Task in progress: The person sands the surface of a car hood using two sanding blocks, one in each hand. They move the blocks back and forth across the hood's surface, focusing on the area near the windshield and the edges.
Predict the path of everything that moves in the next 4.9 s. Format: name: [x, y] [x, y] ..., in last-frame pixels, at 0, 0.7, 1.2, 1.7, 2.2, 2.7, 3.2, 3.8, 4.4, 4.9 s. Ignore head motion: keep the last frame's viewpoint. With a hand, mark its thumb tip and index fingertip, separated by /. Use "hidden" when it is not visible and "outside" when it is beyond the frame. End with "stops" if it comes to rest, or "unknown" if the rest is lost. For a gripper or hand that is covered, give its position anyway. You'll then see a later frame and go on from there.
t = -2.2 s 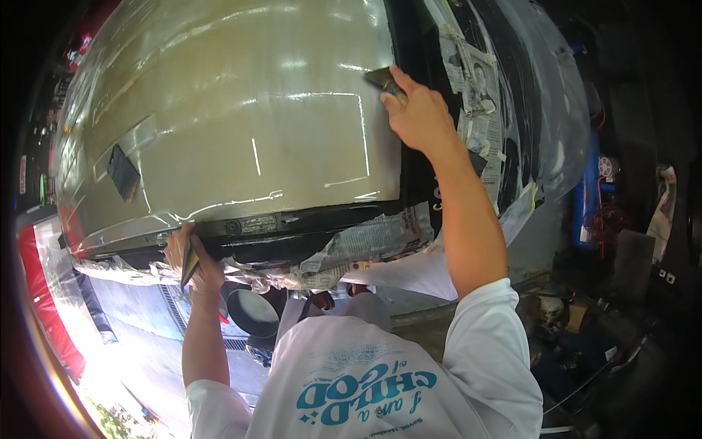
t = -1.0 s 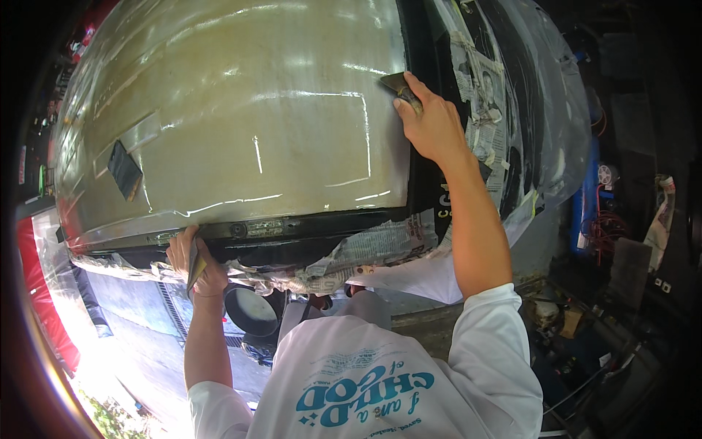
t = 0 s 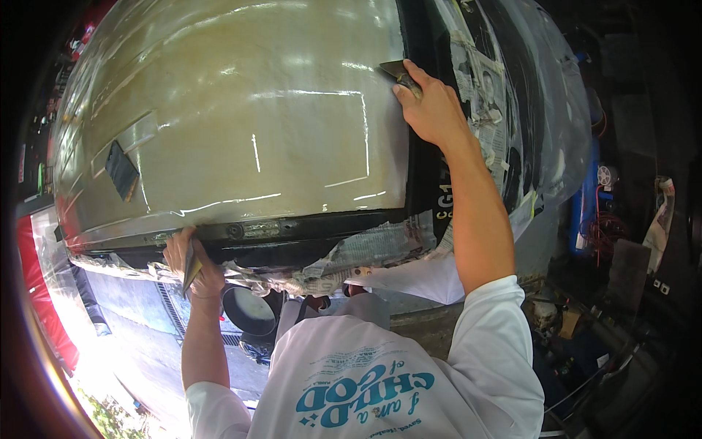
folded black and yellow sandpaper: [191, 267] [191, 264] [191, 253] [192, 257] [192, 258] [193, 259] [188, 249] [194, 258] stops

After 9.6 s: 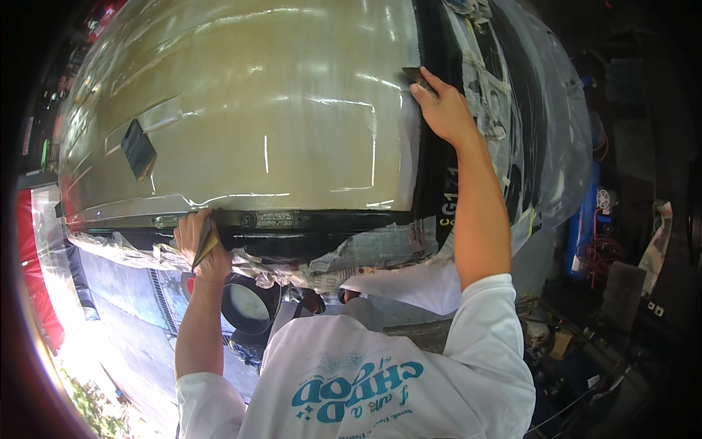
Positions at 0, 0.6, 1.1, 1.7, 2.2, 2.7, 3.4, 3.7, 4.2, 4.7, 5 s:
metal scraper with wooden handle: [417, 77] [409, 76] [414, 85] [413, 81] [494, 77] [558, 250] [513, 290] [459, 174] [502, 140] [472, 96] [474, 128]
folded black and yellow sandpaper: [205, 240] [201, 230] [204, 234] [205, 241] [205, 237] [206, 229] [196, 222] [202, 221] [206, 226] [215, 220] [215, 214]
left hand: [212, 221]/[210, 209] [211, 216]/[207, 205] [213, 219]/[208, 207] [213, 221]/[208, 209] [213, 221]/[208, 207] [213, 216]/[209, 203] [205, 208]/[201, 194] [210, 208]/[207, 194] [211, 215]/[210, 202] [219, 212]/[214, 199] [220, 211]/[213, 197]
right hand: [415, 88]/[425, 71] [407, 86]/[418, 69] [411, 96]/[423, 78] [413, 90]/[424, 73] [478, 88]/[491, 77] [548, 245]/[565, 250] [501, 285]/[506, 286] [451, 193]/[456, 185] [486, 143]/[501, 146] [466, 109]/[481, 106] [481, 153]/[495, 141]

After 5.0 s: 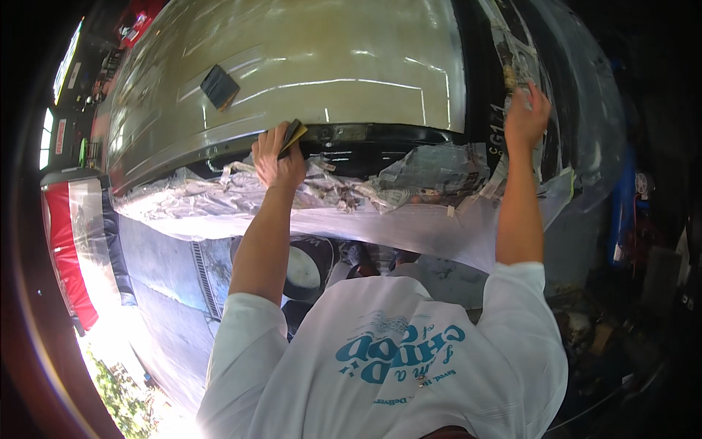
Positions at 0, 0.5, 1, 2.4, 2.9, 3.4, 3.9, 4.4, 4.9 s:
metal scraper with wooden handle: [510, 70] [510, 70] [510, 70] [480, 120] [458, 120] [451, 114] [462, 119] [455, 117] [454, 119]
folded black and yellow sandpaper: [292, 137] [296, 119] [292, 101] [282, 117] [260, 119] [262, 119] [257, 125] stops
left hand: [297, 136]/[293, 122] [299, 123]/[293, 113] [298, 109]/[287, 116] [289, 117]/[283, 112] [281, 114]/[265, 104] [281, 114]/[266, 108] [279, 119]/[270, 119] [278, 117]/[267, 112] [280, 119]/[268, 114]
right hand: [519, 93]/[529, 85] [473, 248]/[478, 236] [452, 268]/[462, 254] [468, 128]/[473, 129] [451, 124]/[470, 126] [442, 119]/[462, 118] [446, 124]/[462, 120] [437, 124]/[455, 120] [433, 126]/[455, 124]

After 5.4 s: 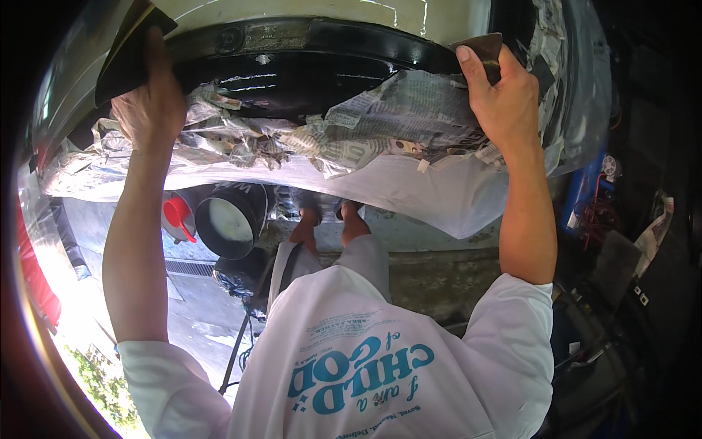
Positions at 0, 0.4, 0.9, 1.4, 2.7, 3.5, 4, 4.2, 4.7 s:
metal scraper with wooden handle: [483, 53] [469, 48] [454, 38] [466, 43] [431, 28] [445, 36] [445, 38] [433, 33] [428, 32]
folded black and yellow sandpaper: [131, 49] [131, 50] [132, 52] [130, 58] [144, 58] [144, 58] [153, 51] [162, 44] [182, 28]
left hand: [159, 39]/[155, 28] [157, 46]/[155, 25] [159, 34]/[152, 30] [155, 35]/[156, 42] [163, 35]/[157, 40] [166, 36]/[162, 43] [168, 33]/[158, 29] [174, 30]/[161, 31] [179, 37]/[174, 26]
right hand: [455, 52]/[474, 60] [443, 51]/[471, 58] [431, 44]/[457, 48] [437, 45]/[461, 48] [404, 34]/[440, 43] [411, 37]/[446, 46] [414, 36]/[446, 46] [402, 34]/[441, 44] [393, 34]/[437, 45]

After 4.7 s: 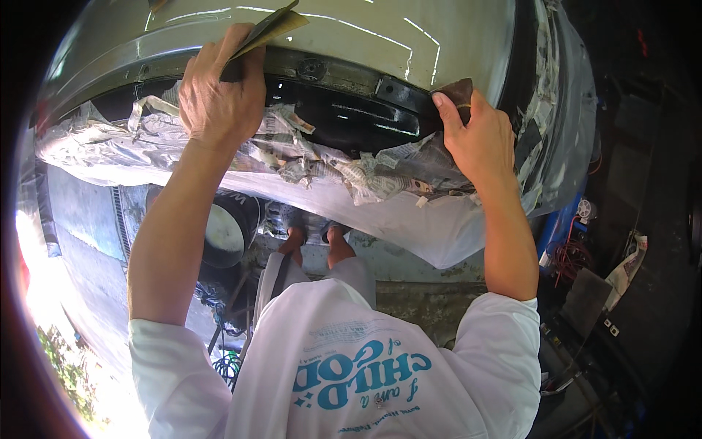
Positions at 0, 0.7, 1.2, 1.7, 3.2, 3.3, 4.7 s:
metal scraper with wooden handle: [456, 98] [408, 66] [483, 96] [428, 84] [434, 89] [433, 88] [536, 203]
folded black and yellow sandpaper: [263, 36] [281, 37] [282, 33] [290, 31] [285, 37] [286, 37] [281, 26]
left hand: [258, 43]/[256, 31] [265, 53]/[261, 33] [266, 46]/[264, 31] [272, 49]/[262, 35] [272, 55]/[260, 40] [271, 54]/[260, 40] [268, 42]/[256, 35]
right hand: [431, 96]/[459, 108] [396, 69]/[426, 76] [471, 93]/[476, 105] [415, 89]/[436, 96] [419, 93]/[441, 103] [419, 92]/[441, 102] [523, 199]/[520, 196]

